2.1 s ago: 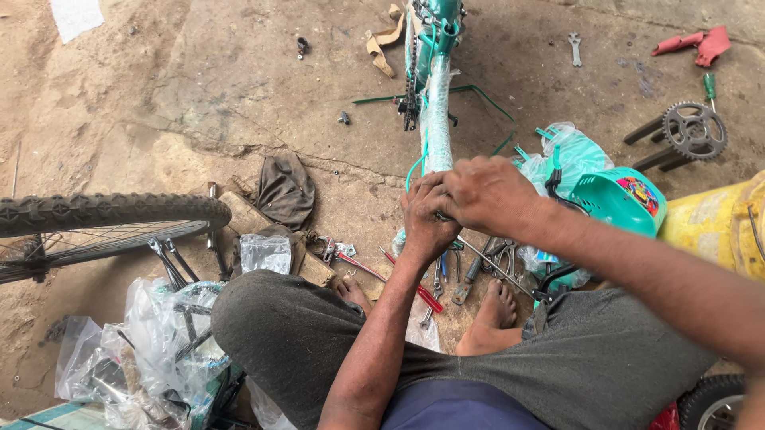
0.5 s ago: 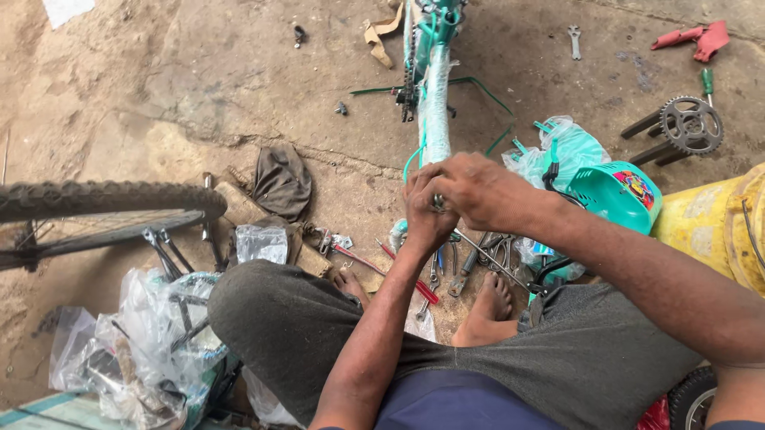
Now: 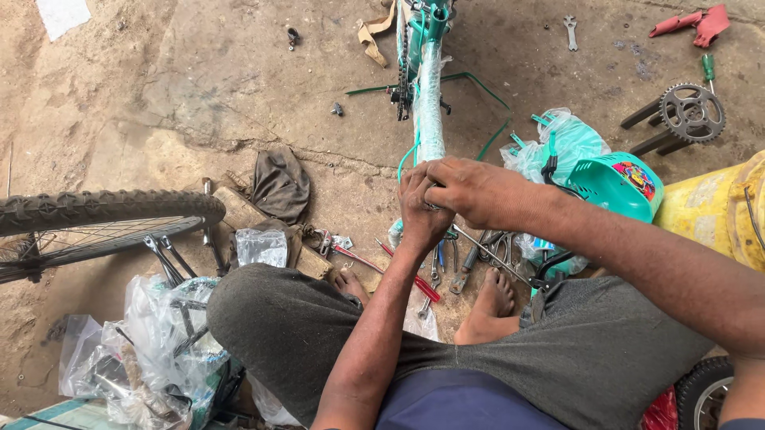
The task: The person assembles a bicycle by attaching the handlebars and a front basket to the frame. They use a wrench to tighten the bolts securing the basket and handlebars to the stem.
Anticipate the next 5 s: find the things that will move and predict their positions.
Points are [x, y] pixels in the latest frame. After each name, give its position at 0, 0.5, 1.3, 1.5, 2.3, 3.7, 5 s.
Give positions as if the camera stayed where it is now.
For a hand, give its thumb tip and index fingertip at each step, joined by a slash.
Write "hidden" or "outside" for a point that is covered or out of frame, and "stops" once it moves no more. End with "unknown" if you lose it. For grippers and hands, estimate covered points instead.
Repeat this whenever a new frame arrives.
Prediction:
teal plastic bicycle basket: [617, 188] [617, 188] [619, 178] [618, 174] [676, 136] [446, 277] [433, 271]
left hand: [457, 189]/[446, 172] [457, 194]/[447, 168] [482, 193]/[479, 189] [505, 212]/[501, 205] [470, 199]/[464, 194] [399, 237]/[404, 225] [399, 236]/[394, 227]
right hand: [454, 201]/[429, 195] [455, 204]/[428, 201] [612, 196]/[632, 192] [634, 193]/[662, 194] [701, 142]/[705, 147] [539, 194]/[522, 181] [435, 205]/[417, 185]

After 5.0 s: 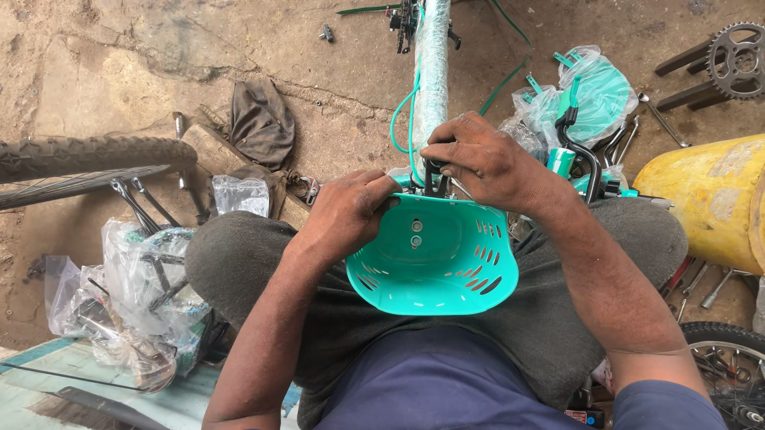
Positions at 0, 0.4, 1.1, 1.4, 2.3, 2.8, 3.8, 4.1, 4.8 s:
left hand: [396, 206]/[391, 196] [398, 207]/[393, 196] [399, 207]/[395, 197] [399, 207]/[395, 197] [398, 207]/[396, 195] [397, 206]/[395, 195] [398, 211]/[398, 192] [409, 218]/[411, 176] [404, 217]/[420, 189]

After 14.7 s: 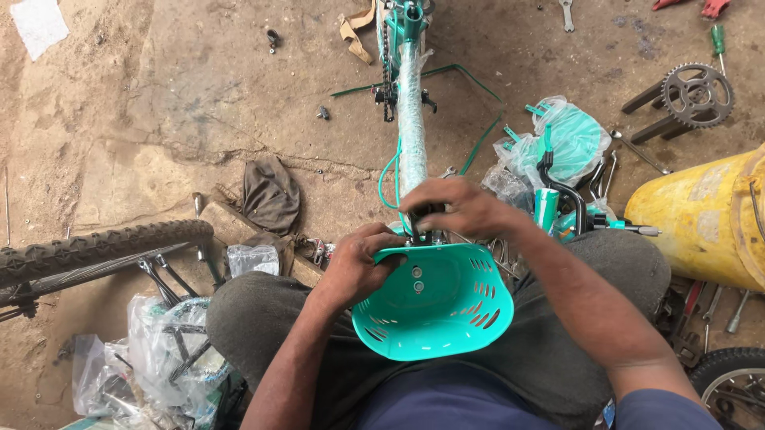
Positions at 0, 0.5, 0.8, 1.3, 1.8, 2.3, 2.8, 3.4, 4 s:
teal plastic bicycle basket: [433, 301] [428, 301] [429, 297] [431, 299] [430, 299] [427, 295] [427, 303] [424, 300] [425, 260]
large flat double-ended wrench: hidden hidden hidden hidden hidden hidden hidden [440, 202] [463, 193]
left hand: [400, 261]/[405, 243] [400, 261]/[405, 244] [402, 260]/[405, 244] [399, 257]/[404, 242] [400, 256]/[404, 242] [397, 256]/[402, 241] [397, 260]/[401, 243] [395, 266]/[395, 234] [362, 210]/[349, 199]
right hand: [415, 230]/[401, 205] [415, 225]/[417, 194] [411, 221]/[413, 191] [424, 225]/[415, 194] [412, 225]/[410, 200] [403, 223]/[407, 198] [415, 228]/[403, 205] [438, 168]/[435, 156] [442, 191]/[446, 189]

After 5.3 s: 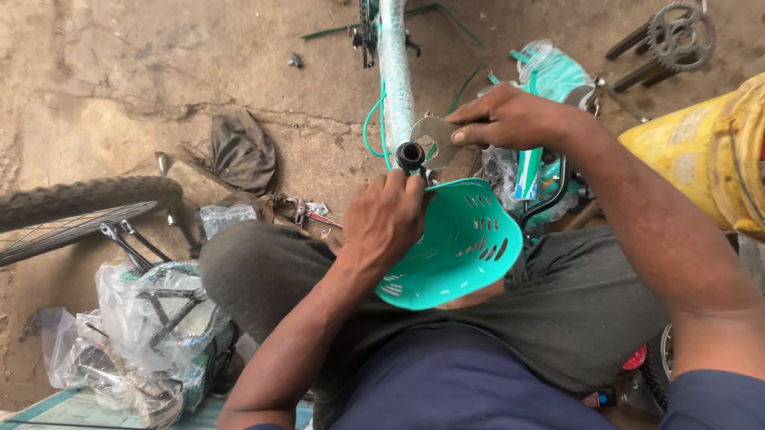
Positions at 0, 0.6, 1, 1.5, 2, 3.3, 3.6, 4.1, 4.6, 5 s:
teal plastic bicycle basket: [448, 245] [453, 250] [455, 244] [456, 245] [458, 246] [444, 219] [448, 199] [443, 203] [447, 192] [450, 214]
large flat double-ended wrench: [502, 119] [476, 119] [481, 92] [513, 134] [515, 140] [472, 108] [469, 113] [473, 106] [475, 107] [469, 101]
black headset locknut: [410, 155] [410, 158] [409, 154] [415, 156] [419, 157] stops
left hand: [427, 198]/[412, 197] [432, 200]/[415, 193] [433, 201]/[415, 192] [433, 198]/[416, 195] [435, 197]/[419, 193] [392, 238]/[384, 204] [409, 227]/[401, 187] [404, 220]/[418, 187] [434, 206]/[429, 174] [444, 194]/[433, 195]
right hand: [464, 144]/[453, 125] [441, 137]/[431, 126] [436, 130]/[426, 117] [450, 144]/[446, 134] [458, 157]/[448, 127] [438, 144]/[437, 127] [432, 146]/[433, 131] [433, 148]/[432, 136] [433, 148]/[433, 136] [453, 139]/[454, 100]

